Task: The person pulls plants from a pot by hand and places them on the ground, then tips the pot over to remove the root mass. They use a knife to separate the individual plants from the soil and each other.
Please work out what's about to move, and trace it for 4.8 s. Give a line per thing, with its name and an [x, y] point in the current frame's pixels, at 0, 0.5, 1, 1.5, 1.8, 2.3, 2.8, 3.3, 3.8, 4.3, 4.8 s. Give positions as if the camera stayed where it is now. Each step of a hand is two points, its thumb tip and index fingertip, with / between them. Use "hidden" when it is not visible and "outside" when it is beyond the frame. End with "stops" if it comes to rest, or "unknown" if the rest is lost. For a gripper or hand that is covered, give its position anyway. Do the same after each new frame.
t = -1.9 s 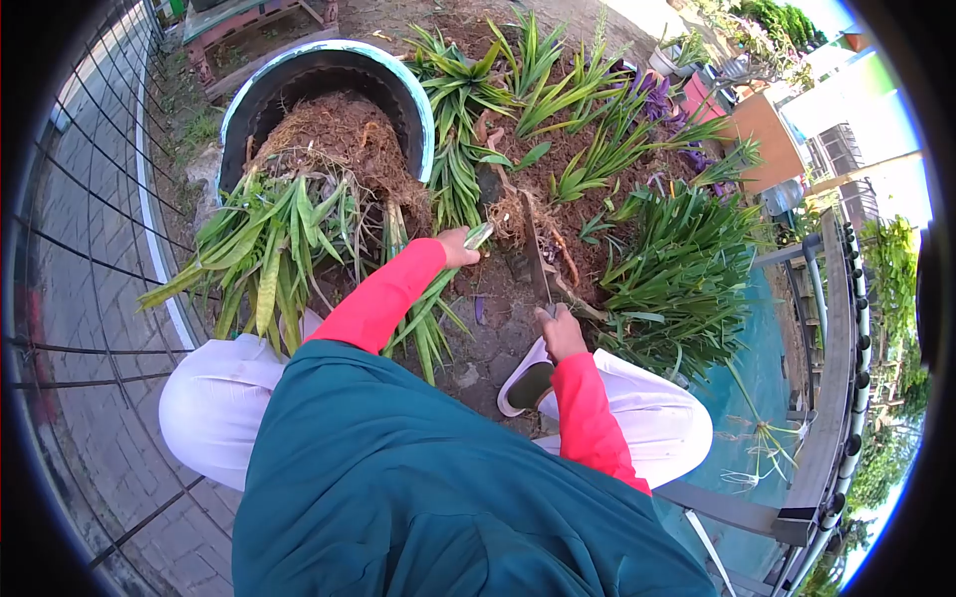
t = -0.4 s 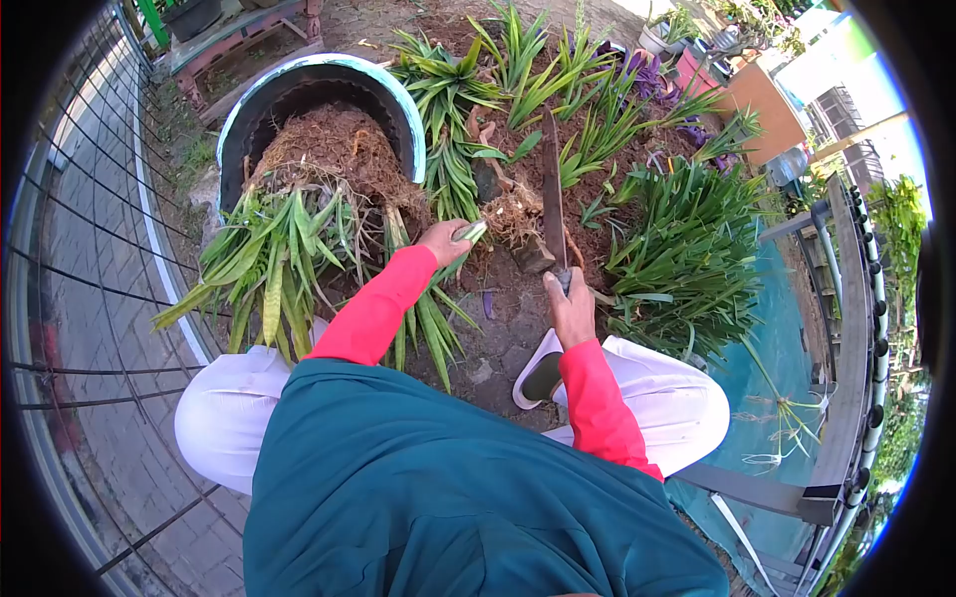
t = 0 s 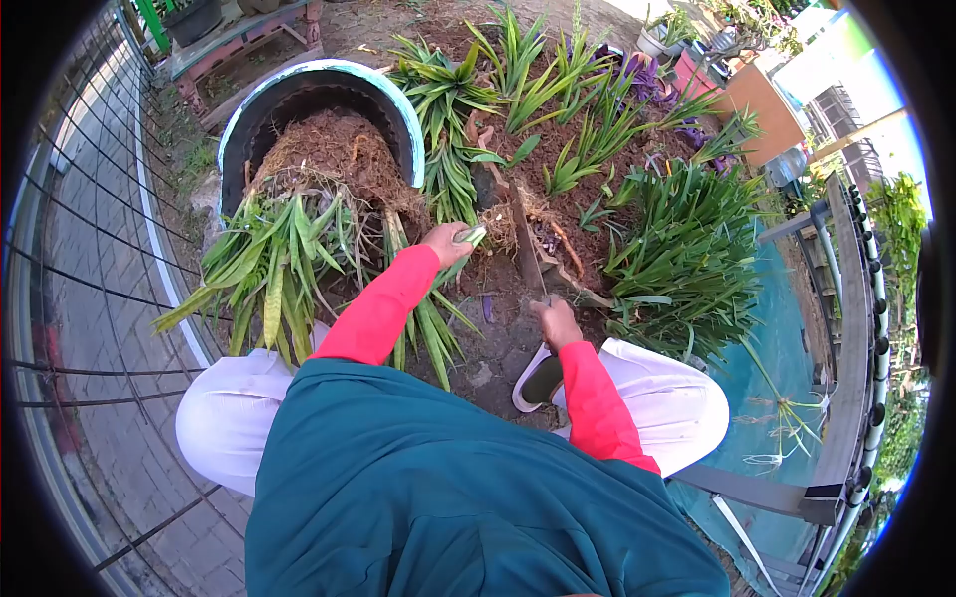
long machete with dark handle: [529, 254] [543, 214] [564, 199] [543, 248] [535, 217] [514, 240] [499, 240] [511, 234] [505, 273] [530, 193] [541, 225]
single green plant with fibrous roots: [459, 243] [465, 241] [466, 240] [465, 239] [462, 242] [466, 259] [450, 276] [438, 272] [438, 296] [441, 278] [471, 248]
left hand: [470, 248]/[468, 233] [473, 246]/[473, 228] [474, 245]/[473, 226] [475, 245]/[475, 224] [469, 244]/[470, 225] [476, 258]/[473, 248] [458, 254]/[454, 258] [448, 249]/[464, 261] [448, 273]/[456, 290] [447, 255]/[449, 268] [480, 232]/[481, 236]
right hand: [537, 302]/[546, 305] [547, 280]/[561, 280] [551, 273]/[565, 277] [542, 279]/[541, 292] [539, 276]/[552, 278] [526, 297]/[543, 299] [514, 286]/[530, 284] [525, 280]/[544, 275] [518, 313]/[537, 306] [537, 260]/[556, 259] [543, 278]/[563, 276]

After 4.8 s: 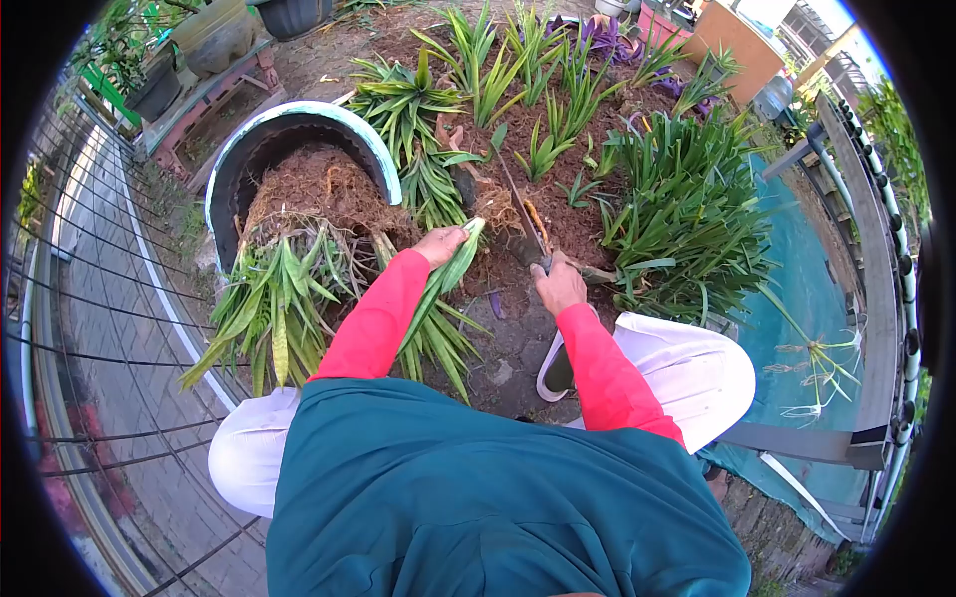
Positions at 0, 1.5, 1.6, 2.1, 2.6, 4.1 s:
long machete with dark handle: [523, 213] [526, 234] [522, 220] [540, 180] [517, 200] [512, 293]
single green plant with fibrous roots: [460, 251] [452, 262] [441, 262] [454, 238] [444, 246] [402, 217]
left hand: [464, 234]/[468, 237] [455, 246]/[470, 256] [445, 246]/[466, 257] [458, 218]/[478, 226] [457, 249]/[456, 232] [400, 196]/[397, 193]
right hand: [536, 266]/[557, 260] [528, 265]/[534, 276] [527, 268]/[534, 277] [531, 247]/[543, 252] [538, 263]/[559, 258] [536, 346]/[550, 352]

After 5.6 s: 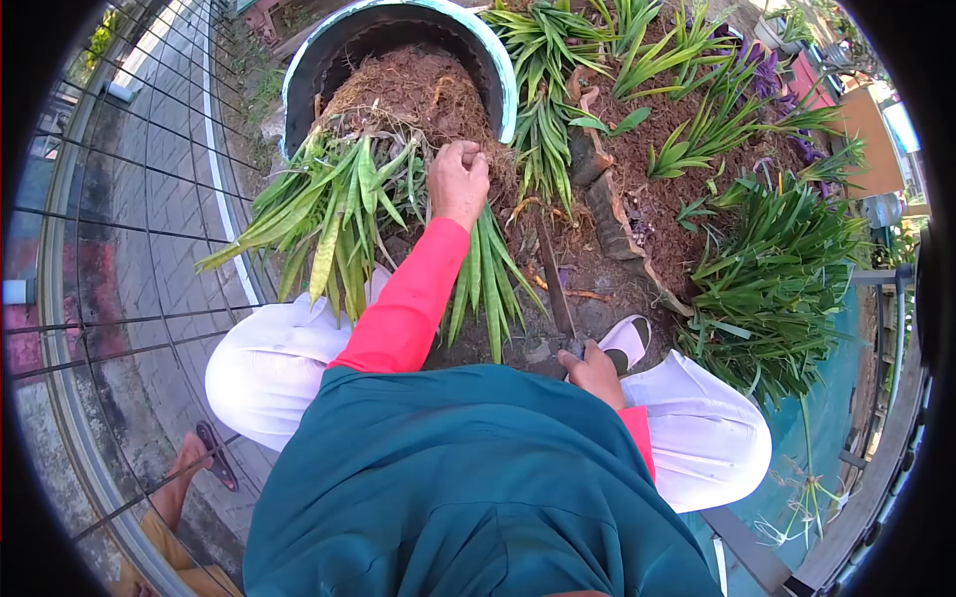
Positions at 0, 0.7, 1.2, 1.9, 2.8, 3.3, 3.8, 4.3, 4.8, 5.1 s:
long machete with dark handle: [554, 287] [553, 276] [506, 133] [518, 168] [509, 207] [597, 210] [614, 230] [697, 195] [629, 229] [624, 232]
small withered plant stem: hidden hidden hidden hidden [461, 199] [531, 224] [549, 229] [583, 219] [575, 216] [579, 228]
left hand: [484, 154]/[474, 148] [493, 201]/[465, 192] [480, 211]/[461, 203] [452, 156]/[441, 154] [467, 201]/[454, 198] [525, 228]/[516, 220] [542, 226]/[535, 216] [588, 207]/[581, 201] [579, 207]/[571, 200] [580, 220]/[579, 218]
right hand: [566, 361]/[584, 353] [559, 346]/[578, 349] [516, 223]/[538, 210] [537, 248]/[557, 249] [531, 267]/[554, 259] [594, 291]/[617, 290] [613, 301]/[625, 305] [663, 274]/[672, 280] [621, 281]/[623, 290] [615, 288]/[621, 299]

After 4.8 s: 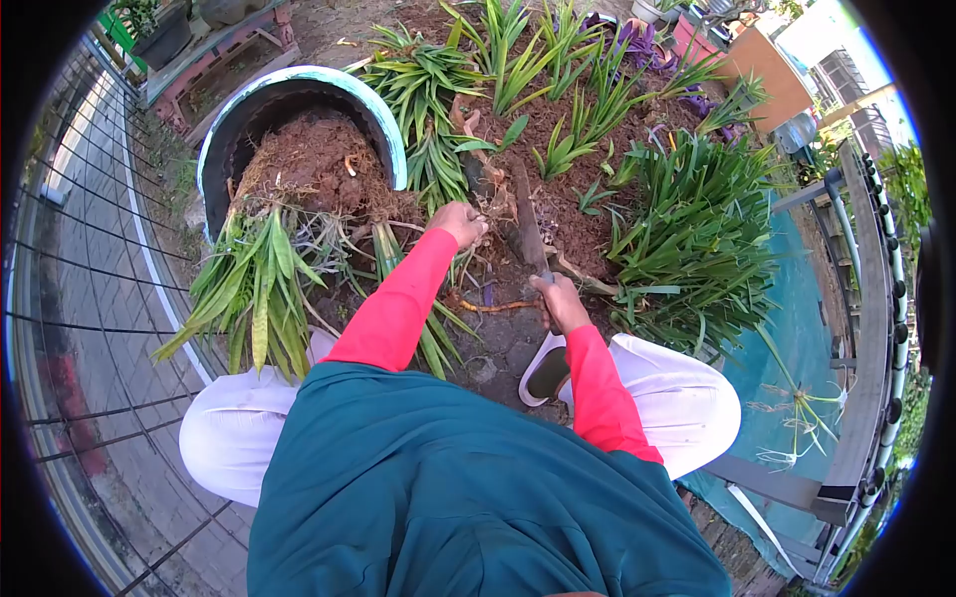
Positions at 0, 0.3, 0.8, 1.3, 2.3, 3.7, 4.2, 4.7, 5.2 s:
long machete with dark handle: [530, 231] [524, 235] [515, 236] [475, 251] [444, 222] [321, 286] [306, 277] [309, 240] [308, 261]
small withered plant stem: [478, 234] [479, 243] [477, 42] hidden hidden hidden hidden hidden hidden
large leafy plant clump with root mass: [279, 219] [279, 219] [279, 219] [279, 219] [279, 219] [271, 213] [268, 212] [261, 198] [260, 209]
left hand: [480, 225]/[472, 221] [478, 236]/[478, 235] [463, 12]/[436, 8] [241, 172]/[227, 188] [285, 223]/[266, 226] [273, 197]/[276, 210] [270, 201]/[270, 205] [216, 206]/[217, 191] [236, 192]/[246, 187]
right hand: [535, 281]/[542, 289] [530, 288]/[541, 297] [522, 295]/[535, 306] [491, 300]/[501, 310] [464, 298]/[478, 302] [330, 314]/[340, 314] [314, 312]/[325, 311] [325, 236]/[328, 257] [333, 294]/[349, 295]

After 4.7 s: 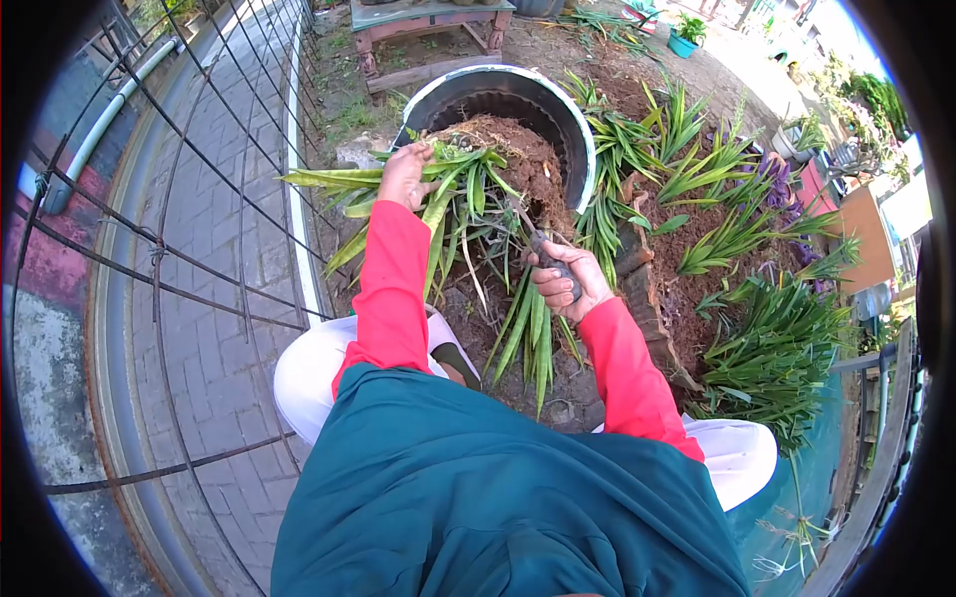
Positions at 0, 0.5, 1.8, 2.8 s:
long machete with dark handle: [533, 236] [526, 252] [522, 214] [483, 212]
large leafy plant clump with root mass: [453, 173] [447, 181] [413, 166] [437, 140]
left hand: [429, 156]/[430, 144] [461, 157]/[469, 158] [452, 182]/[437, 168] [453, 194]/[449, 182]
right hand: [549, 240]/[545, 258] [538, 290]/[545, 297] [535, 229]/[543, 246] [480, 237]/[479, 247]

